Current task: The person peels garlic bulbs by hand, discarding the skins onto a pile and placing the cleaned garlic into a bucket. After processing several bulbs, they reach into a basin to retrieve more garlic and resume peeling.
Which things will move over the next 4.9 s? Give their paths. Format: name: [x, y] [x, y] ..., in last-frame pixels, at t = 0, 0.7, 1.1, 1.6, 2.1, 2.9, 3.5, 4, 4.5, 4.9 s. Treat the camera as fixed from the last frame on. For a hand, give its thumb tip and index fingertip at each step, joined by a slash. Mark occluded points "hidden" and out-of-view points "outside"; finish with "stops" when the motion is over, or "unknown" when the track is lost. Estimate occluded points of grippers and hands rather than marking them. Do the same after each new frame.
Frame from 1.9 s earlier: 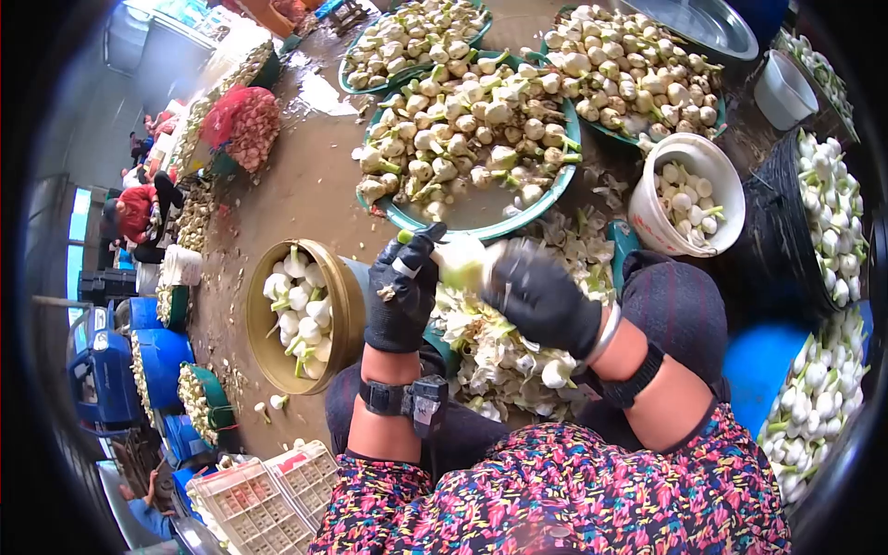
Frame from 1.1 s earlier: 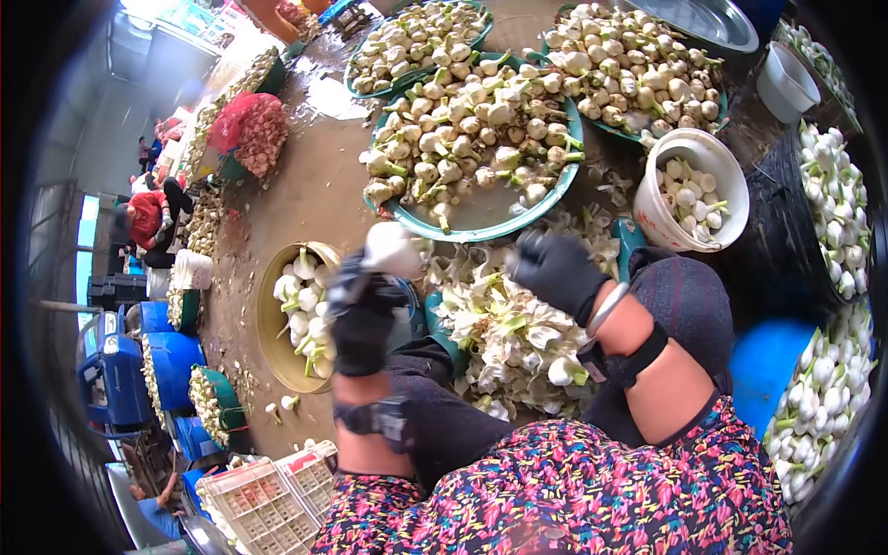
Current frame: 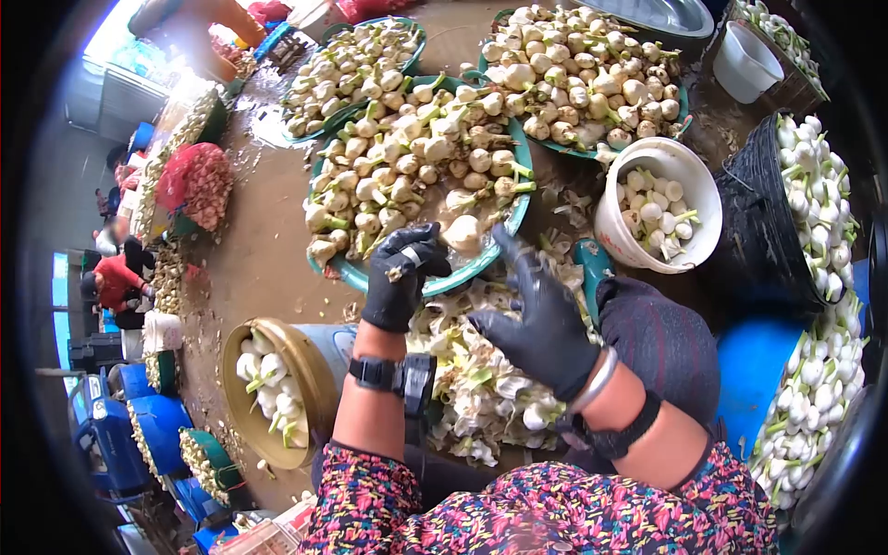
garlic bulb: [462, 233] [445, 366] [441, 364] [438, 410] [407, 384] hidden hidden hidden hidden hidden
garlic bulb: hidden [429, 308] [429, 308] [429, 308] [429, 308] [429, 308] [441, 253] [425, 372] [429, 402] [432, 386]
left hand: [428, 251]/[436, 235] [413, 359]/[416, 343] [425, 360]/[428, 345] [418, 365]/[414, 335] [386, 356]/[386, 340] [246, 381]/[245, 355] [442, 249]/[436, 241] [413, 339]/[418, 318] [387, 362]/[414, 350] [411, 363]/[415, 345]
right hand: [479, 311]/[495, 242] [448, 366]/[442, 311] [439, 369]/[437, 313] [440, 355]/[421, 379] [440, 392]/[435, 379] [445, 377]/[463, 368] [457, 353]/[462, 329] [434, 361]/[428, 299] [442, 350]/[431, 310] [451, 333]/[438, 314]

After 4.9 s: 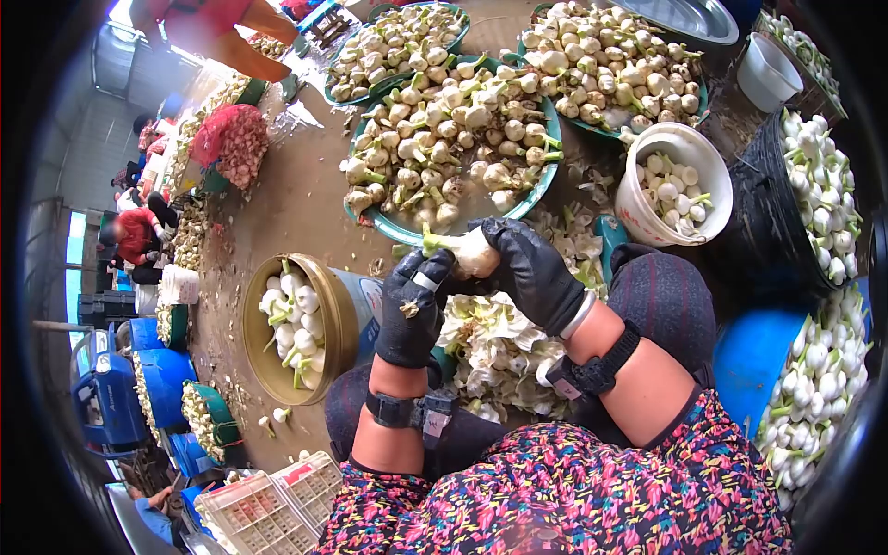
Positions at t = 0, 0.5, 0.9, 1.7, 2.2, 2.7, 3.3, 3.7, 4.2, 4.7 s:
garlic bulb: [475, 254] [479, 297] [481, 266] [448, 257] hidden hidden hidden hidden hidden hidden
garlic bulb: [447, 214] [447, 214] [447, 214] [447, 214] [447, 214] [453, 197] [475, 245] [478, 247] [480, 293] [478, 265]
left hand: [447, 269]/[450, 257] [443, 271]/[456, 258] [440, 275]/[455, 249] [401, 264]/[405, 245] [414, 231]/[416, 212] [454, 202]/[458, 195] [452, 262]/[454, 246] [455, 262]/[461, 251] [462, 269]/[462, 249] [450, 277]/[446, 245]
right hand: [489, 236]/[476, 226] [481, 250]/[460, 275] [491, 234]/[468, 253] [470, 297]/[479, 285] [474, 308]/[483, 296] [484, 272]/[487, 241] [471, 260]/[471, 223] [477, 245]/[476, 219] [476, 274]/[461, 273] [489, 277]/[466, 238]

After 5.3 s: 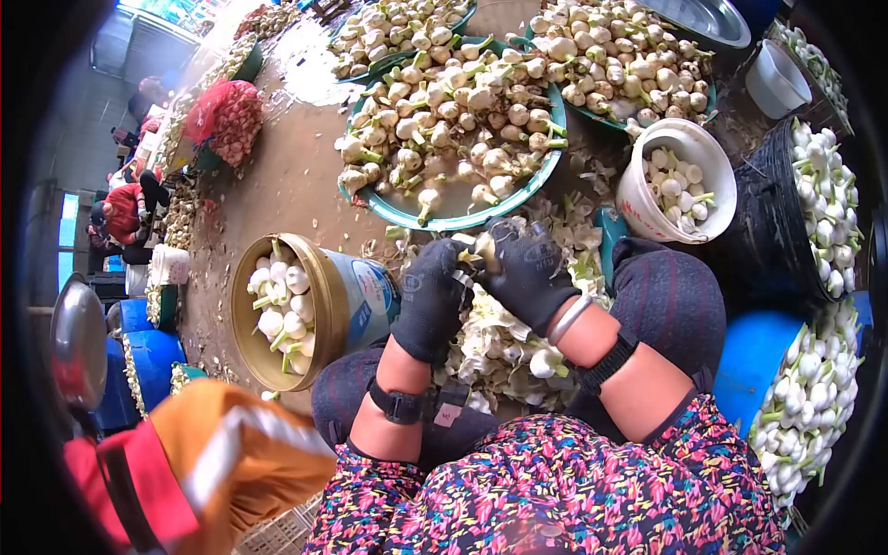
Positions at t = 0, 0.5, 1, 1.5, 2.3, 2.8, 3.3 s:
garlic bulb: [486, 250] [499, 226] [459, 247] [460, 244] [422, 235] hidden hidden
left hand: [466, 272]/[471, 251] [471, 278]/[456, 242] [436, 253]/[438, 230] [439, 259]/[432, 230] [388, 246]/[394, 221] [452, 299]/[460, 269] [487, 210]/[495, 191]
right hand: [487, 265]/[490, 222] [491, 241]/[493, 204] [483, 282]/[486, 277] [511, 266]/[499, 246] [512, 318]/[506, 310] [503, 241]/[518, 252] [502, 253]/[508, 237]

